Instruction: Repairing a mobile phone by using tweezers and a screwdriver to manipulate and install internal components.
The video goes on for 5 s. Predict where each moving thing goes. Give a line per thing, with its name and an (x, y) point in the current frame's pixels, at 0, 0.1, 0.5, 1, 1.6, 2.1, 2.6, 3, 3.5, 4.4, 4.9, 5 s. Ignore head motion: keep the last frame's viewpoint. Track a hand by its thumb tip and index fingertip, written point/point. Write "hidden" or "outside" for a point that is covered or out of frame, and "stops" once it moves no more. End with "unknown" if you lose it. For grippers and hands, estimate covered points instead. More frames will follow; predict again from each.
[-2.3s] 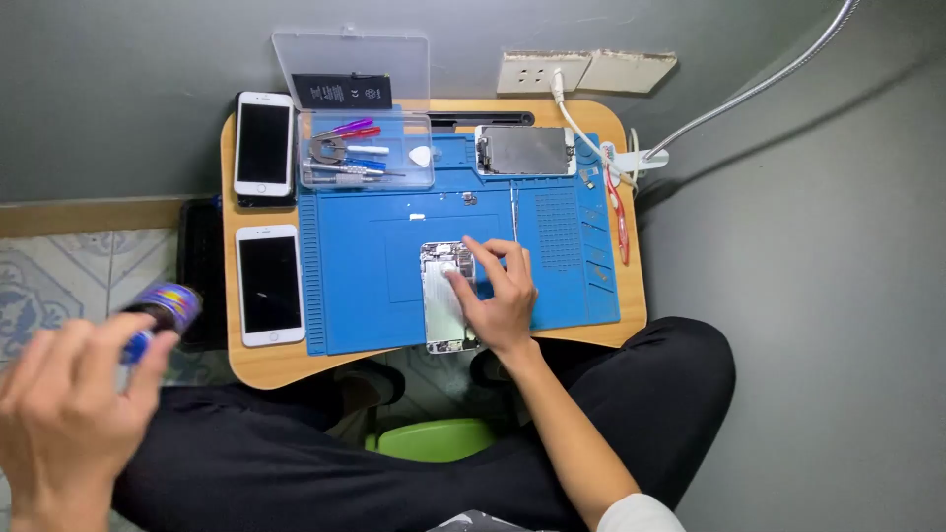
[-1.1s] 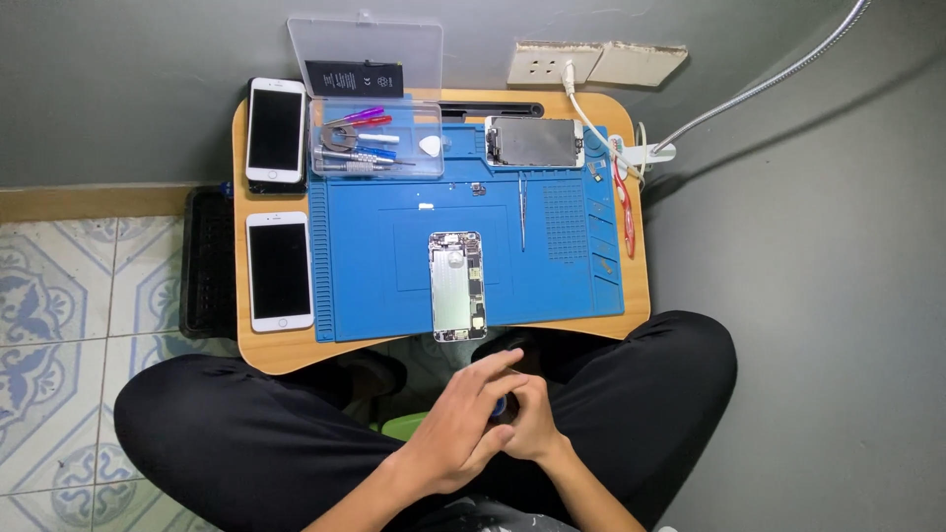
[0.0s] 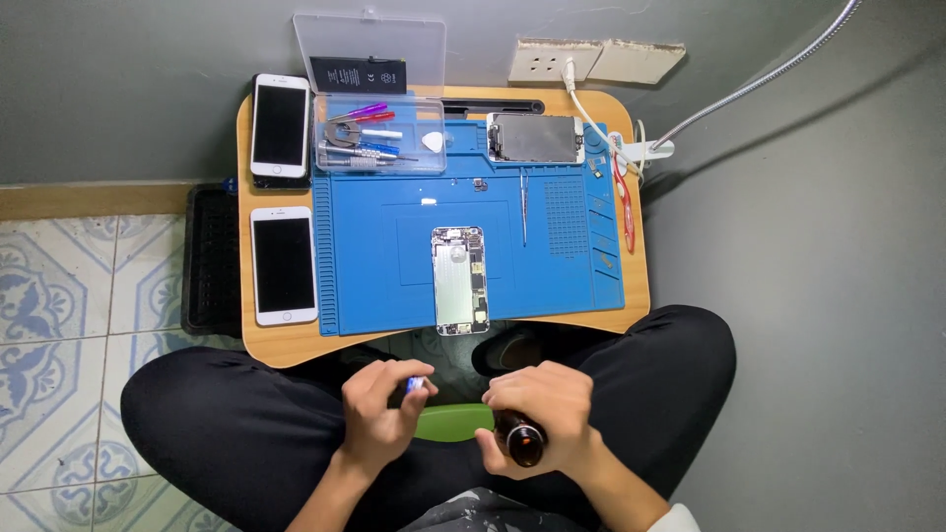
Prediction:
brown glass drink bottle with blue label: (519, 434) (540, 443) (544, 414) (620, 407) (637, 380) (551, 447) (487, 405) (480, 404) (484, 416) (458, 434) (183, 400) (73, 354)
blue bottle cap: (414, 386) (418, 376) (430, 380) (432, 377) (434, 376) (425, 357) (474, 414) (478, 398) (487, 412) (451, 440) (118, 416) outside
left hand: (426, 390)/(431, 374) (428, 377)/(428, 371) (451, 376)/(441, 376) (453, 375)/(442, 373) (456, 375)/(444, 371) (442, 361)/(435, 342) (491, 429)/(484, 386) (487, 412)/(500, 396) (454, 406)/(466, 407) (481, 446)/(460, 417) (157, 425)/(127, 371) (57, 347)/(3, 307)
right hand: (475, 428)/(492, 408) (487, 439)/(510, 408) (511, 531)/(532, 493) (589, 511)/(574, 429) (470, 484)/(586, 433) (492, 527)/(520, 445) (467, 433)/(466, 387) (466, 392)/(471, 402) (455, 405)/(464, 400) (434, 444)/(439, 424) (393, 466)/(393, 387) (423, 436)/(417, 396)

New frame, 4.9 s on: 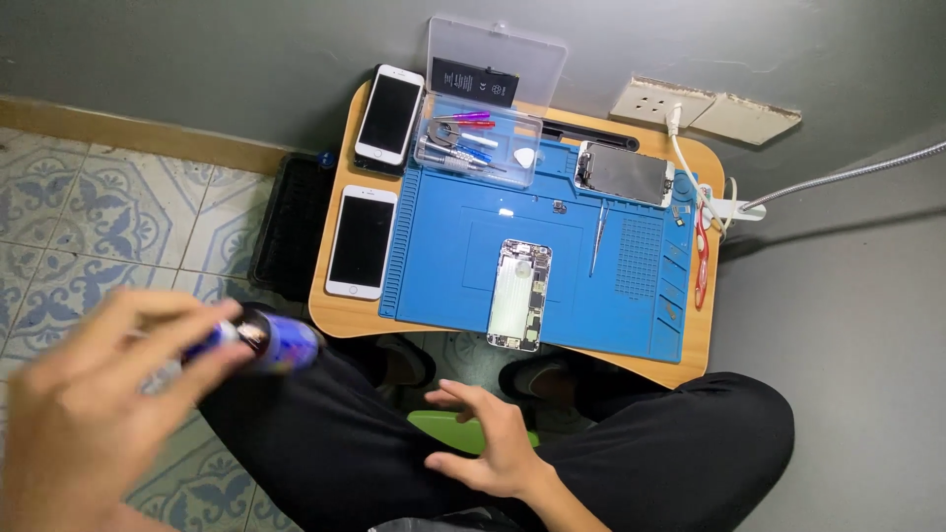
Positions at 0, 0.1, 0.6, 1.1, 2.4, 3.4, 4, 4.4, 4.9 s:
brown glass drink bottle with blue label: (266, 341) (183, 276) hidden hidden hidden hidden hidden hidden hidden
blue bottle cap: (211, 341) (128, 262) (295, 192) hidden hidden hidden hidden hidden hidden
metal tweezers: (597, 238) (597, 238) (597, 238) (597, 238) (597, 238) (597, 238) (597, 238) (612, 224) (618, 238)
left hand: (239, 359)/(229, 303) (173, 266)/(142, 220) (309, 203)/(298, 187) (299, 208)/(306, 202) (314, 144)/(306, 151) (317, 175)/(292, 136) (497, 262)/(496, 252) (513, 280)/(509, 263) (516, 278)/(515, 250)
right hand: (426, 459)/(442, 381) (454, 438)/(456, 396) (455, 444)/(452, 428) (458, 435)/(456, 423) (462, 434)/(461, 419) (467, 428)/(464, 415) (611, 215)/(618, 215) (606, 227)/(607, 227) (635, 236)/(616, 229)

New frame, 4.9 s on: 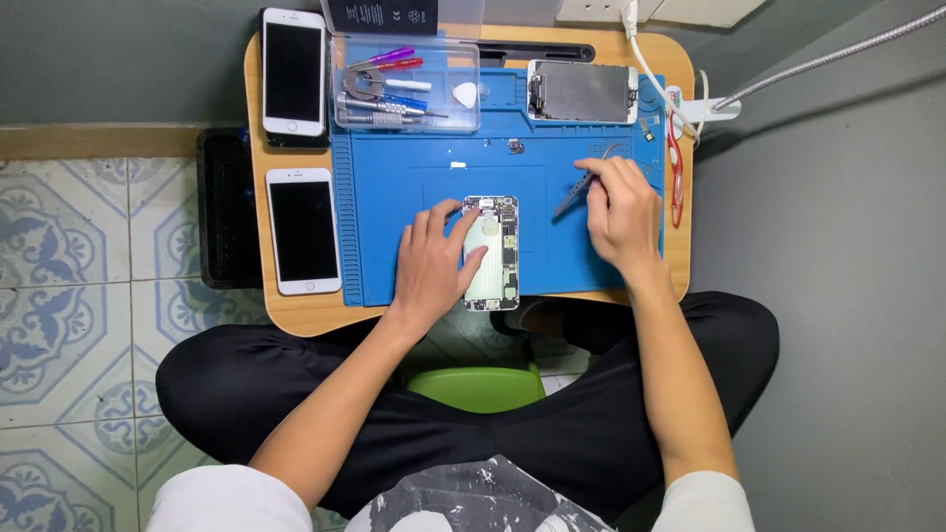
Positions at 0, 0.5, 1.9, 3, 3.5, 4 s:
metal tweezers: (582, 185) (589, 198) (487, 159) (511, 180) (526, 236) (527, 241)
left hand: (481, 243)/(474, 213) (479, 237)/(479, 210) (459, 221)/(470, 206) (466, 213)/(463, 201) (477, 225)/(477, 221) (473, 224)/(478, 220)
right hand: (601, 177)/(579, 172) (564, 178)/(555, 177) (462, 153)/(463, 151) (480, 174)/(476, 176) (495, 227)/(494, 230) (494, 228)/(494, 232)

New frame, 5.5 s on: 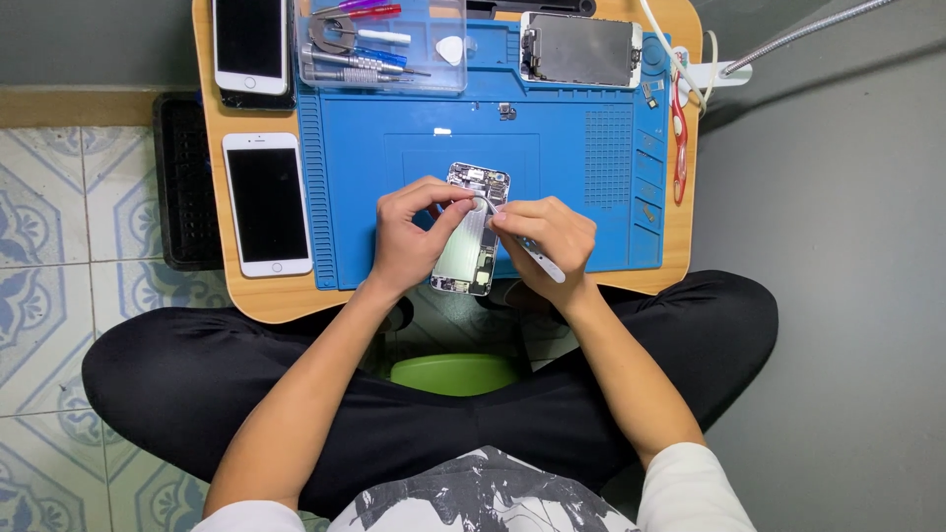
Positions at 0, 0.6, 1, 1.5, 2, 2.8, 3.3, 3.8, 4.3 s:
opened phone body with exposed internals: (470, 229) (470, 229) (470, 229) (471, 231) (484, 234) (488, 221) stops
metal tweezers: (529, 247) (526, 256) (527, 250) (542, 206) (543, 200) (515, 198) (497, 201) (490, 205) (486, 205)
left hand: (471, 197)/(478, 193) (473, 199)/(476, 197) (473, 199)/(476, 198) (429, 241)/(443, 243) (450, 261)/(449, 263) (470, 271)/(469, 260) (457, 211)/(441, 179) stops
right hand: (493, 217)/(489, 220) (496, 223)/(484, 226) (491, 221)/(486, 225) (509, 190)/(502, 193) (511, 184)/(503, 185) (486, 188)/(480, 193) (474, 190)/(469, 195) (465, 194)/(461, 197) (464, 193)/(460, 199)

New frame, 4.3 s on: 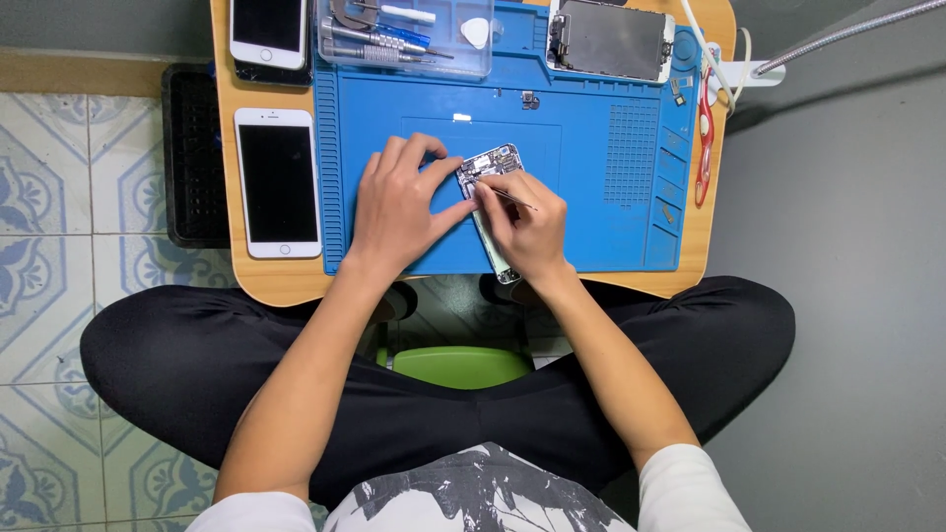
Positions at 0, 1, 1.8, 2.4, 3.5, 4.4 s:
metal tweezers: (504, 194) (506, 196) (544, 189) (607, 164) (608, 137) (608, 137)
blue-handled screwdriver: (399, 35) (399, 35) (399, 35) (399, 35) (399, 35) (543, 60)
left hand: (471, 202)/(457, 166) (472, 201)/(456, 166) (471, 201)/(456, 166) (482, 215)/(458, 179) (480, 199)/(467, 159) (483, 202)/(483, 176)
right hand: (480, 180)/(475, 186) (479, 182)/(476, 186) (512, 170)/(508, 165) (603, 161)/(599, 144) (479, 49)/(474, 46) (537, 62)/(540, 53)

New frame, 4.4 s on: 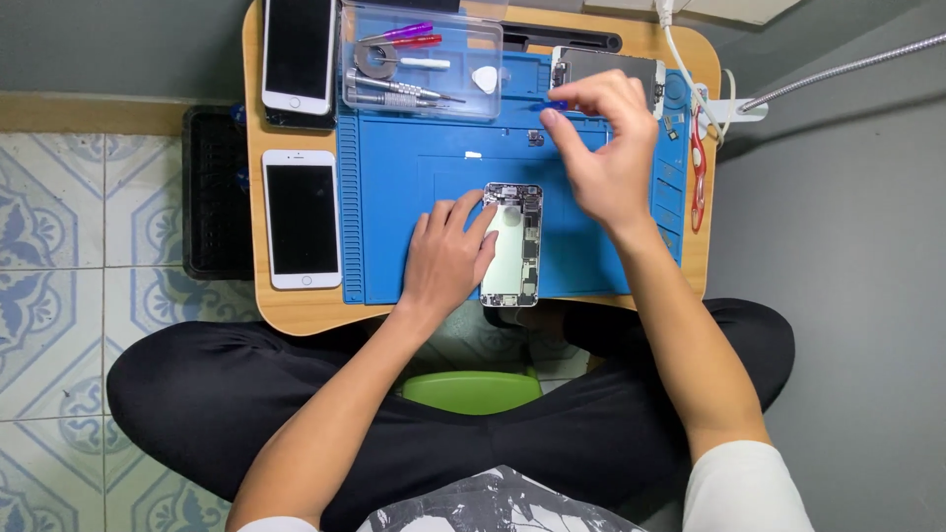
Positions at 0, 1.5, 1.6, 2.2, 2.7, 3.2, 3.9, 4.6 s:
blue-handled screwdriver: (553, 106) (515, 181) (514, 181) (510, 183) (529, 175) stops
left hand: (493, 232)/(493, 207) (490, 231)/(491, 203) (491, 231)/(492, 202) (490, 232)/(491, 203) (491, 230)/(492, 209) (493, 215)/(491, 205) stops
right hand: (547, 108)/(549, 100) (509, 185)/(521, 164) (508, 185)/(519, 165) (506, 186)/(513, 165) (523, 180)/(539, 156) (528, 183)/(548, 156) (522, 185)/(543, 160) (521, 188)/(540, 161)

